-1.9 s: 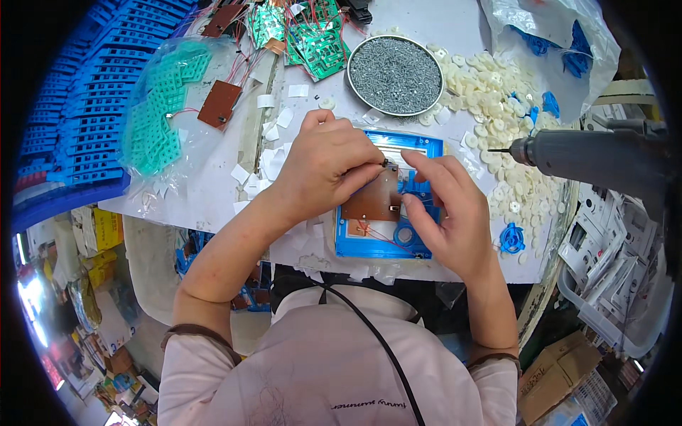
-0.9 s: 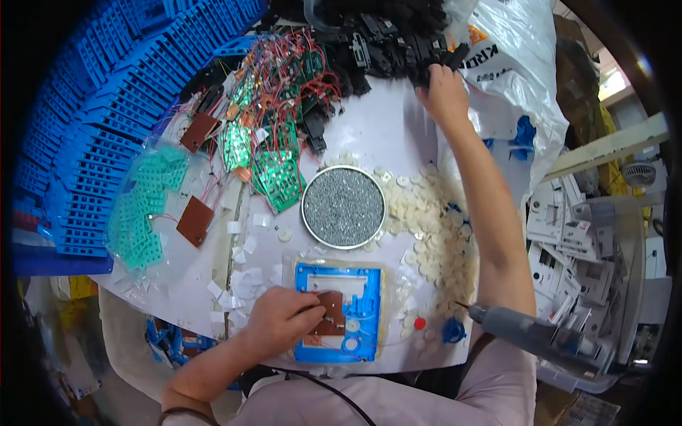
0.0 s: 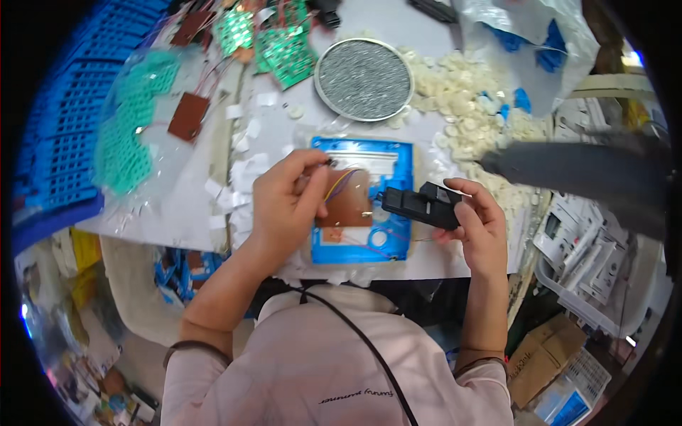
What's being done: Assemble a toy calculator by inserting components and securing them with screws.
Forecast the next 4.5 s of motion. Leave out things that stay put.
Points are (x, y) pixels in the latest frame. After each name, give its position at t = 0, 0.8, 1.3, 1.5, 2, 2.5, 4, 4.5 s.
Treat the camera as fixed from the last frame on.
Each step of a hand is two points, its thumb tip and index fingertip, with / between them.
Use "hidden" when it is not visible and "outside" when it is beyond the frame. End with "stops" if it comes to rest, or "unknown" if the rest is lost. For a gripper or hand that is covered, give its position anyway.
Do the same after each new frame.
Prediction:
black plastic housing piece: (422, 206) (373, 184) (375, 192) (379, 194) (391, 200) (392, 202) (390, 208) (374, 215)
small black wired component: (330, 162) (345, 171) (359, 173) hidden hidden hidden hidden hidden
left hand: (322, 173)/(326, 163) (336, 180)/(335, 174) (343, 169)/(336, 164) (348, 172)/(340, 166) (346, 191)/(340, 171) (351, 195)/(342, 170) (338, 194)/(336, 183) (336, 223)/(337, 201)
right hand: (455, 200)/(445, 180) (395, 207)/(398, 163) (400, 211)/(396, 171) (404, 211)/(397, 170) (403, 212)/(398, 172) (403, 214)/(398, 175) (400, 224)/(392, 181) (388, 230)/(362, 198)

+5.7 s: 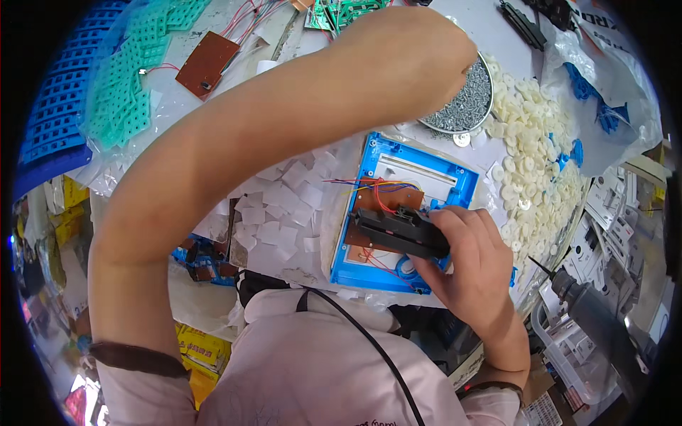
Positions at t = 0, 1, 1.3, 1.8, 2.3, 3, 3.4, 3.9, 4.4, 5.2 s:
black plastic housing piece: (403, 231) (436, 240) (436, 238) (405, 230) (409, 231) (416, 229) (422, 222) (437, 183) (437, 167) (424, 173)
grey electric screwdriver: (599, 325) (579, 358) (569, 363) (547, 337) (527, 343) (527, 346) (634, 256) stops
left hand: (441, 97)/(428, 89) (407, 241)/(423, 235) (407, 244)/(419, 234) (374, 252)/(388, 211) (377, 251)/(394, 216) (381, 246)/(393, 219) (384, 241)/(396, 206) (381, 237)/(389, 178) (381, 231)/(409, 174) (377, 213)/(398, 175)
right hand: (422, 258)/(432, 210) outside/(594, 373) outside/(573, 385) (507, 416)/(529, 332) (460, 425)/(493, 337) outside/(514, 323) (455, 279)/(501, 271) (450, 211)/(465, 180) (454, 181)/(469, 146) (440, 194)/(446, 164)

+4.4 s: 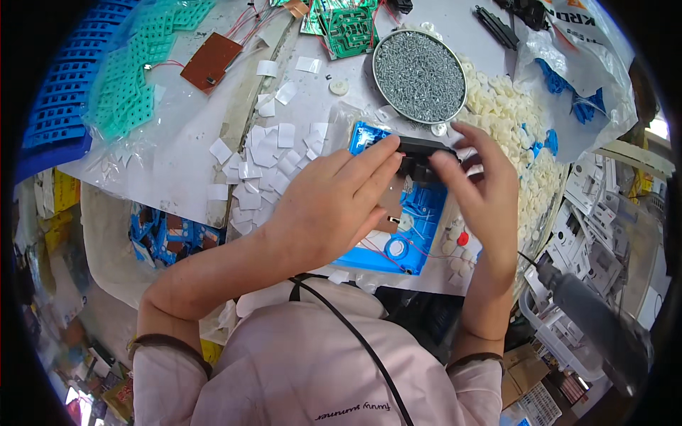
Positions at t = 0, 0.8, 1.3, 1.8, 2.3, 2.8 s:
black plastic housing piece: (419, 155) (407, 160) stops
grey electric screwdriver: (591, 319) (591, 319) (591, 319) (612, 235) (589, 269) (583, 208)
left hand: (369, 214)/(393, 159) (366, 196)/(384, 159) (404, 75)/(400, 64) (435, 82)/(420, 75) (426, 201)/(438, 194) (409, 183)/(420, 171)
right hand: (434, 166)/(447, 136) (422, 180)/(426, 150) (401, 248)/(441, 167) (620, 253)/(629, 189) (582, 303)/(602, 247) (545, 174)/(553, 144)

